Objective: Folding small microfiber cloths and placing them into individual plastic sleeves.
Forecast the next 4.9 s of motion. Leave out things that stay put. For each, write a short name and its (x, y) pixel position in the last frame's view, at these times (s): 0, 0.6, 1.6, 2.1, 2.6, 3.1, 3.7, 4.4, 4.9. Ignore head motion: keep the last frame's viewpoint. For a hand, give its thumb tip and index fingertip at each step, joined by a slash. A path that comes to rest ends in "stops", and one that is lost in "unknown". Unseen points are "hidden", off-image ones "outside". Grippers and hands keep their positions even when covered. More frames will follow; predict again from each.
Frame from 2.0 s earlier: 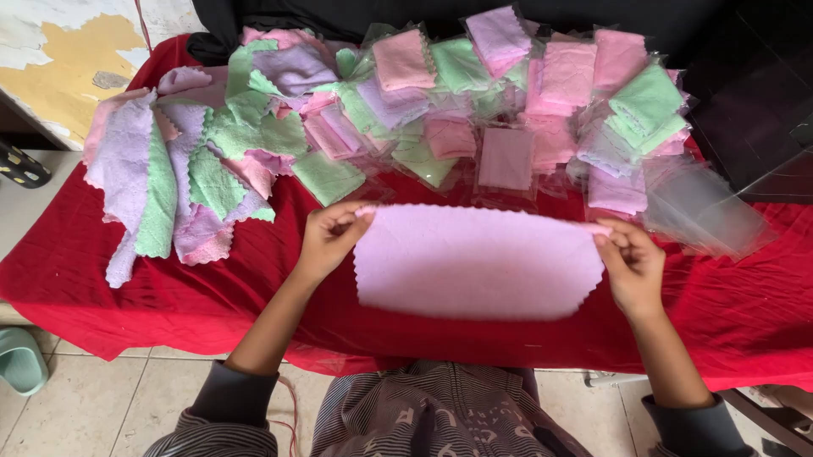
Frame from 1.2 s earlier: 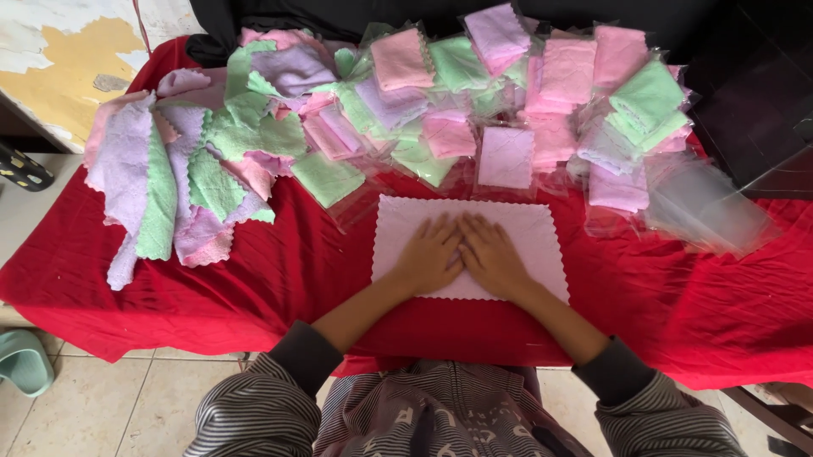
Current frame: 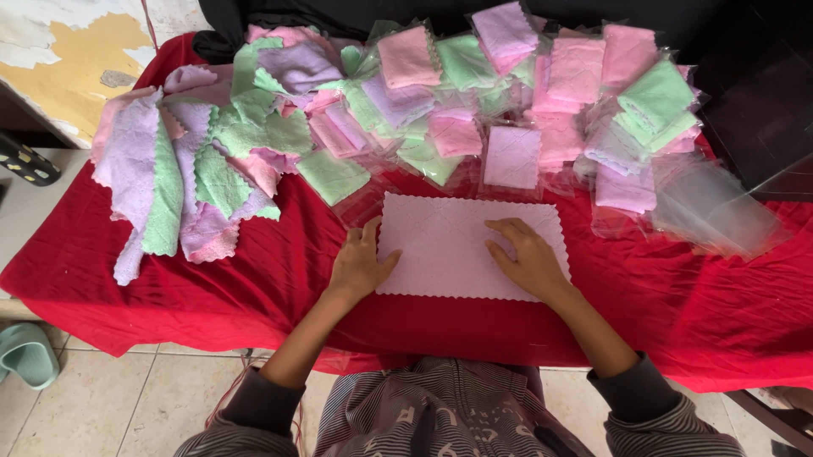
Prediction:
pink and lavender microfiber cloth: (471, 248) (487, 249) (492, 250) (496, 251) (496, 250) (500, 252) (473, 252) (468, 248) (468, 246)
left hand: (398, 256)/(379, 219) (474, 270)/(468, 229) (456, 292)/(455, 235) (458, 298)/(448, 230) (453, 297)/(448, 236) (476, 296)/(492, 280) (454, 257)/(453, 244) (447, 263)/(447, 252) (456, 290)/(452, 239)
right hand: (491, 245)/(484, 226) (484, 222)/(474, 210) (485, 222)/(481, 211) (446, 237)/(440, 208) (475, 221)/(474, 193) (545, 245)/(560, 211) (463, 230)/(464, 199) (455, 239)/(452, 214) (457, 230)/(456, 201)

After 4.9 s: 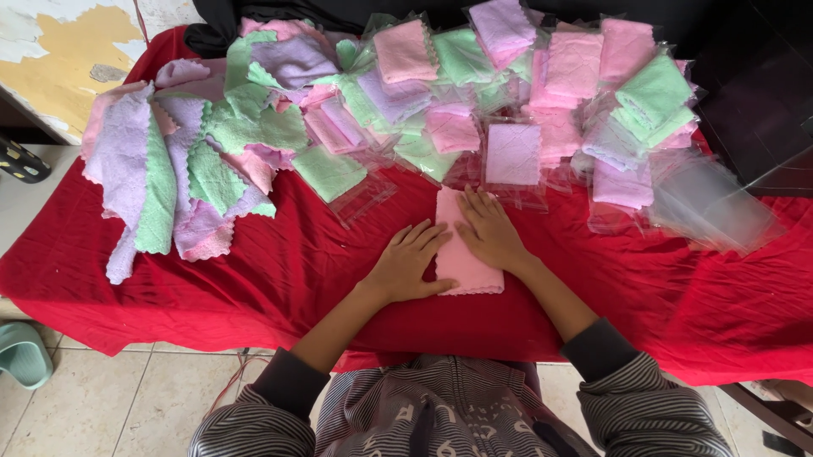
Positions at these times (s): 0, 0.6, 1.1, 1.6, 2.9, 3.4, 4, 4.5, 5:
pink and lavender microfiber cloth: (467, 242) (468, 243) (469, 242) (468, 241) (468, 222) (464, 226) (464, 234) stops
left hand: (456, 286)/(451, 235) (459, 300)/(447, 233) (463, 301)/(462, 237) (444, 290)/(465, 270) (464, 245)/(473, 225) (453, 254)/(457, 219) (449, 229)/(446, 205) (450, 243)/(459, 215) (451, 241)/(460, 214)
right hand: (456, 226)/(455, 197) (472, 293)/(446, 273) (463, 246)/(443, 234) (505, 266)/(486, 231) (485, 226)/(501, 206) (470, 252)/(473, 205) (481, 229)/(488, 203) (624, 201)/(634, 213) (698, 204)/(709, 201)

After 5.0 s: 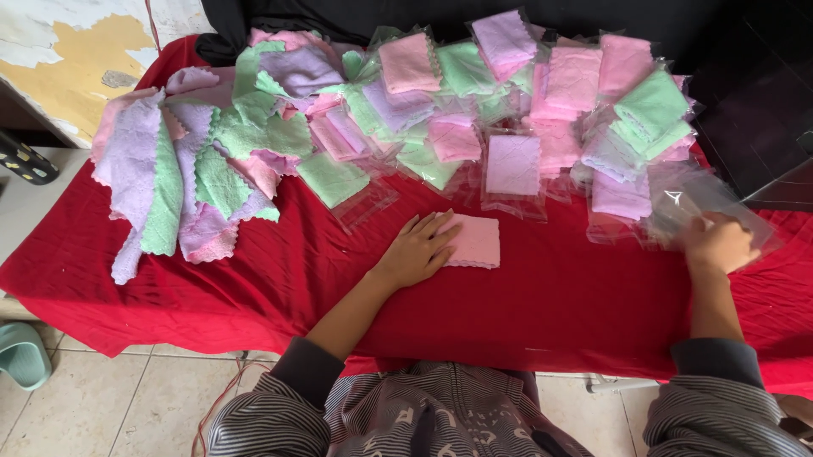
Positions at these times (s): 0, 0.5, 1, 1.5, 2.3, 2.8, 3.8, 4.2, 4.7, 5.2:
clear plastic sleeve: (692, 203) (621, 173) (479, 169) (466, 187) (469, 200) (435, 175) (446, 167) (455, 175) stops
left hand: (453, 250)/(462, 223) (455, 237)/(464, 224) (455, 208)/(457, 203) (453, 209)/(446, 195) (454, 206)/(456, 198) (428, 188)/(427, 180) (443, 197)/(448, 189) (463, 218)/(460, 191) (470, 234)/(474, 200) (466, 231)/(473, 208)
right hand: (699, 217)/(710, 214) (643, 195)/(646, 191) (497, 204)/(496, 180) (488, 212)/(509, 177) (496, 194)/(482, 185) (472, 239)/(497, 225) (477, 225)/(483, 207) (483, 226)/(497, 204) (487, 215)/(505, 202) (483, 216)/(501, 204)

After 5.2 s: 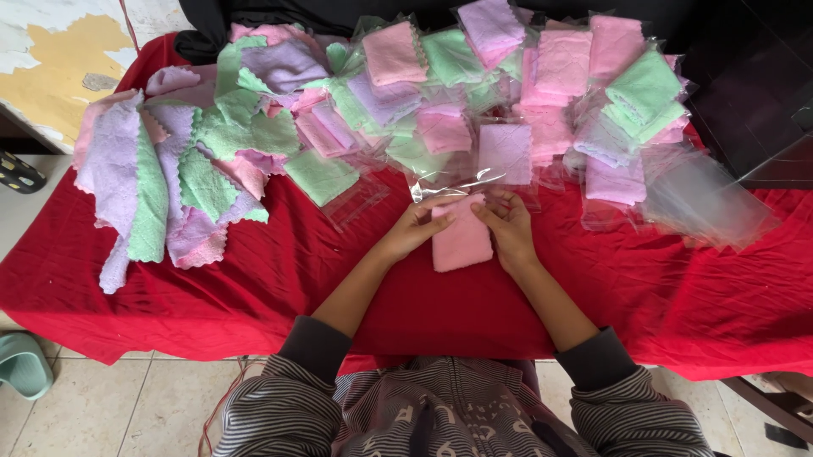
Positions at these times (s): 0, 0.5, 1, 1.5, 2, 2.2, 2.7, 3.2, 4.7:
pink and lavender microfiber cloth: (461, 234) (446, 198) (451, 188) (451, 186) (422, 170) (442, 179) (505, 126) stops
clear plastic sleeve: (450, 165) (407, 141) (437, 165) (443, 172) (425, 175) (445, 188) (505, 135) stops
green and lavender microfiber cloth: (234, 79) (234, 79) (234, 79) (234, 79) (234, 79) (234, 79) (234, 79) (234, 79) (251, 102)
left hand: (457, 220)/(463, 197) (431, 185)/(438, 177) (459, 211)/(463, 209) (465, 222)/(465, 225) (440, 196)/(448, 198) (452, 215)/(458, 213) (442, 209)/(447, 198) (445, 214)/(444, 193) (296, 78)/(297, 52)
right hand: (474, 204)/(492, 191) (457, 228)/(465, 199) (468, 207)/(475, 201) (465, 219)/(459, 225) (496, 200)/(482, 195) (482, 198)/(477, 192) (516, 149)/(538, 137) (489, 185)/(503, 159) (478, 237)/(475, 220)

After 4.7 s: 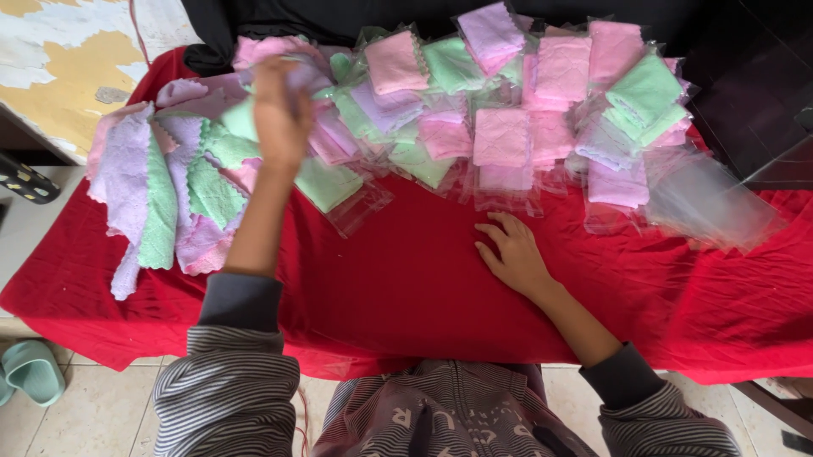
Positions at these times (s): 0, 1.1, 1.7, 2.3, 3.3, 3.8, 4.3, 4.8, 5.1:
green and lavender microfiber cloth: (252, 114) (445, 226) (457, 233) (462, 243) stops
left hand: (296, 90)/(297, 65) (385, 210)/(357, 195) (389, 213)/(395, 205) (387, 255)/(390, 196) (434, 261)/(426, 217) (461, 249)/(460, 212) (444, 251)/(430, 212) (421, 283)/(429, 239) (375, 284)/(403, 262)
right hand: (479, 245)/(477, 227) (506, 220)/(508, 211) (531, 239)/(532, 204) (540, 249)/(540, 203) (491, 245)/(502, 216) (458, 239)/(461, 213) (494, 245)/(499, 222) (503, 291)/(500, 247) (548, 301)/(528, 275)

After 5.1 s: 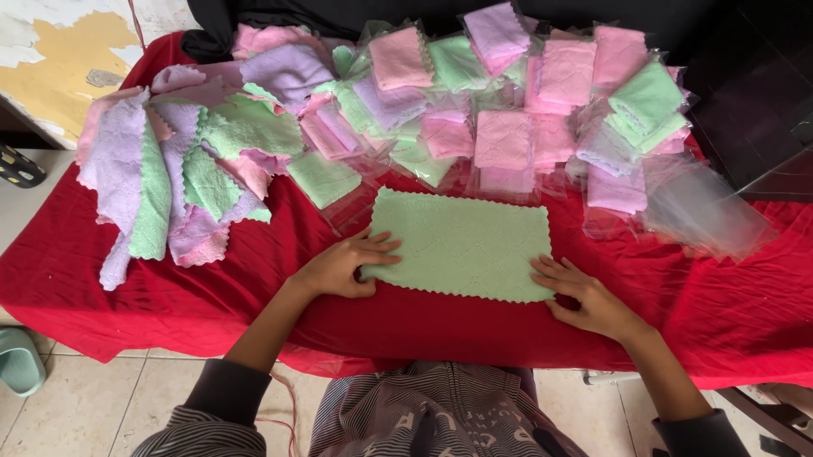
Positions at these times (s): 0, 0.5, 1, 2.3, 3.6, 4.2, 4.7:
green and lavender microfiber cloth: (459, 245) (457, 250) (470, 251) (466, 245) (481, 249) (490, 247) (489, 248)
left hand: (374, 281)/(402, 259) (375, 254)/(384, 248) (385, 206)/(384, 210) (445, 306)/(454, 258) (460, 248)/(463, 241) (456, 244)/(465, 229) (446, 282)/(453, 218)
right hand: (544, 302)/(526, 277) (554, 277)/(547, 268) (564, 221)/(560, 211) (477, 281)/(467, 247) (480, 213)/(469, 207) (478, 241)/(480, 219) (472, 254)/(471, 208)

